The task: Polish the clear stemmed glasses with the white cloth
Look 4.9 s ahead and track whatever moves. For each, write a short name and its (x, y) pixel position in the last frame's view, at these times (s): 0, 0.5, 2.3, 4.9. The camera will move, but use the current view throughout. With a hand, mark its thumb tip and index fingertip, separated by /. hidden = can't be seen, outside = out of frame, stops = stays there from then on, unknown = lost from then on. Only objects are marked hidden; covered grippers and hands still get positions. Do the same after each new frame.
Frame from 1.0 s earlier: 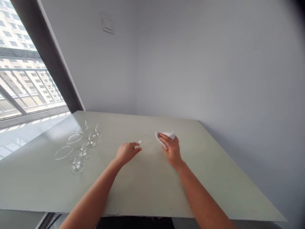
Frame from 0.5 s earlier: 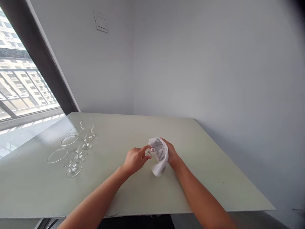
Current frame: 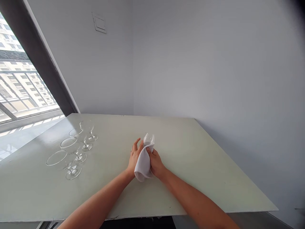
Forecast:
white cloth: (143, 163) (146, 174) (144, 168) (155, 165)
small clear stemmed glass: (148, 144) (139, 148) (132, 145) (191, 123)
left hand: (149, 153)/(147, 141) (143, 147)/(142, 141) (141, 148)/(132, 136) unknown
right hand: (147, 148)/(144, 148) (141, 160)/(140, 162) (137, 150)/(138, 150) (153, 153)/(153, 155)

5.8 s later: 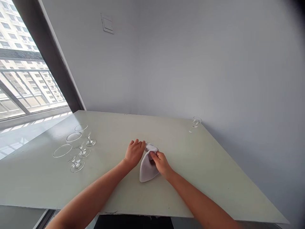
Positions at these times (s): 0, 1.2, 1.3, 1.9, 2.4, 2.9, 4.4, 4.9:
white cloth: (148, 165) (156, 167) (156, 163) (152, 166) (163, 141) (166, 154) (156, 161) (137, 164)
small clear stemmed glass: (147, 148) (145, 153) (147, 150) (150, 151) (147, 140) (158, 150) hidden (131, 140)
left hand: (143, 146)/(145, 145) (145, 153)/(147, 156) (145, 151)/(148, 152) (146, 153)/(141, 158) (140, 145)/(141, 146) (152, 155)/(154, 150) unknown
right hand: (151, 151)/(149, 155) (157, 160)/(156, 160) (157, 154)/(155, 154) (156, 161)/(153, 163) (162, 150)/(157, 141) (166, 139)/(160, 146) (150, 158)/(148, 158) (147, 155)/(145, 164)

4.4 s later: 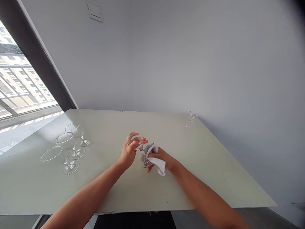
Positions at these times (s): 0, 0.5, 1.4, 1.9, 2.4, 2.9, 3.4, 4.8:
white cloth: (153, 158) (134, 163) (140, 180) (140, 179) (137, 183) (150, 167) (156, 167) (142, 156)
small clear stemmed glass: hidden (125, 139) (182, 121) stops
clear stemmed glass: (79, 135) (79, 135) (79, 135) (79, 135) (79, 135) (79, 135) (80, 137) (145, 143)
right hand: (148, 156)/(145, 156) (144, 153)/(142, 162) (178, 124)/(178, 126) (180, 125)/(181, 126) (150, 170)/(148, 168) (156, 153)/(161, 154) (160, 149)/(160, 148) (143, 147)/(142, 143)

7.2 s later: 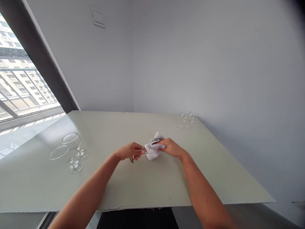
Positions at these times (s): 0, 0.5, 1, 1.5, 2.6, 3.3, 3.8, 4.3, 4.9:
white cloth: (154, 148) (147, 139) (154, 139) (147, 140) (141, 150) (146, 151) (139, 172) (141, 172) (144, 164)
clear stemmed glass: (149, 148) (144, 139) (150, 140) (148, 135) (137, 140) (137, 140) (142, 141) (173, 122) (175, 120)
left hand: (144, 151)/(142, 156) (139, 148)/(140, 150) (147, 148)/(148, 137) (143, 144)/(143, 132) (138, 136)/(139, 139) (143, 141)/(134, 131) (147, 145)/(139, 132) (151, 150)/(152, 145) (145, 144)/(148, 142)
right hand: (159, 149)/(156, 148) (145, 149)/(140, 144) (160, 133)/(155, 134) (149, 141)/(144, 139) (144, 155)/(139, 153) (153, 139)/(143, 145) (146, 146)/(143, 143) (171, 126)/(169, 128) (172, 128)/(174, 127)

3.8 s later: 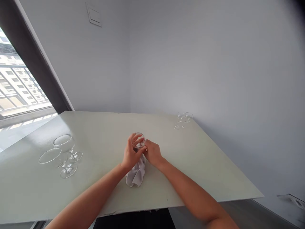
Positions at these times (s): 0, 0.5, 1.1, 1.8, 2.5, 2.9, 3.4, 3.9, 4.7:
white cloth: (136, 174) (138, 174) (141, 166) (142, 164) (143, 165) (152, 158) (167, 144) (148, 153) (155, 165)
clear stemmed glass: (139, 142) (170, 123) stops
clear stemmed wine glass: (69, 148) (69, 148) (69, 148) (69, 148) (68, 151) (116, 137) (140, 139) (142, 142) (147, 155)
left hand: (144, 146)/(136, 133) (148, 151)/(149, 146) (142, 145)/(145, 143) (100, 139)/(99, 138) (82, 144)/(71, 146) (122, 137)/(120, 137) (137, 141)/(137, 141) (135, 143)/(137, 142) (148, 156)/(149, 159)
right hand: (143, 147)/(140, 144) (167, 126)/(166, 128) (169, 128)/(170, 128) (146, 153)/(149, 157) (146, 154)/(150, 157) (159, 141)/(159, 145) (178, 137)/(173, 137) (146, 155)/(143, 146) (158, 157)/(155, 158)

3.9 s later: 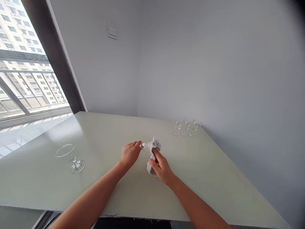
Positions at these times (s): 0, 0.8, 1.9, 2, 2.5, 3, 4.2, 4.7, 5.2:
white cloth: (153, 157) (159, 170) (157, 163) (159, 164) (152, 163) (168, 141) (154, 147) (146, 169) (159, 148)
clear stemmed wine glass: (147, 146) (151, 160) (152, 157) (153, 158) (152, 156) (151, 151) (153, 144) (147, 147) (139, 143)
left hand: (141, 147)/(142, 145) (152, 161)/(153, 164) (151, 156)/(148, 165) (151, 156)/(149, 166) (149, 158)/(142, 162) (144, 152)/(143, 157) (148, 152)/(152, 147) (150, 149)/(150, 142) (142, 142)/(140, 140)
right hand: (151, 159)/(148, 150) (163, 162)/(160, 163) (161, 162)/(157, 159) (162, 163)/(160, 161) (156, 166)/(152, 163) (161, 154)/(158, 147) (154, 152)/(150, 148) (154, 153)/(150, 158) (156, 154)/(154, 154)

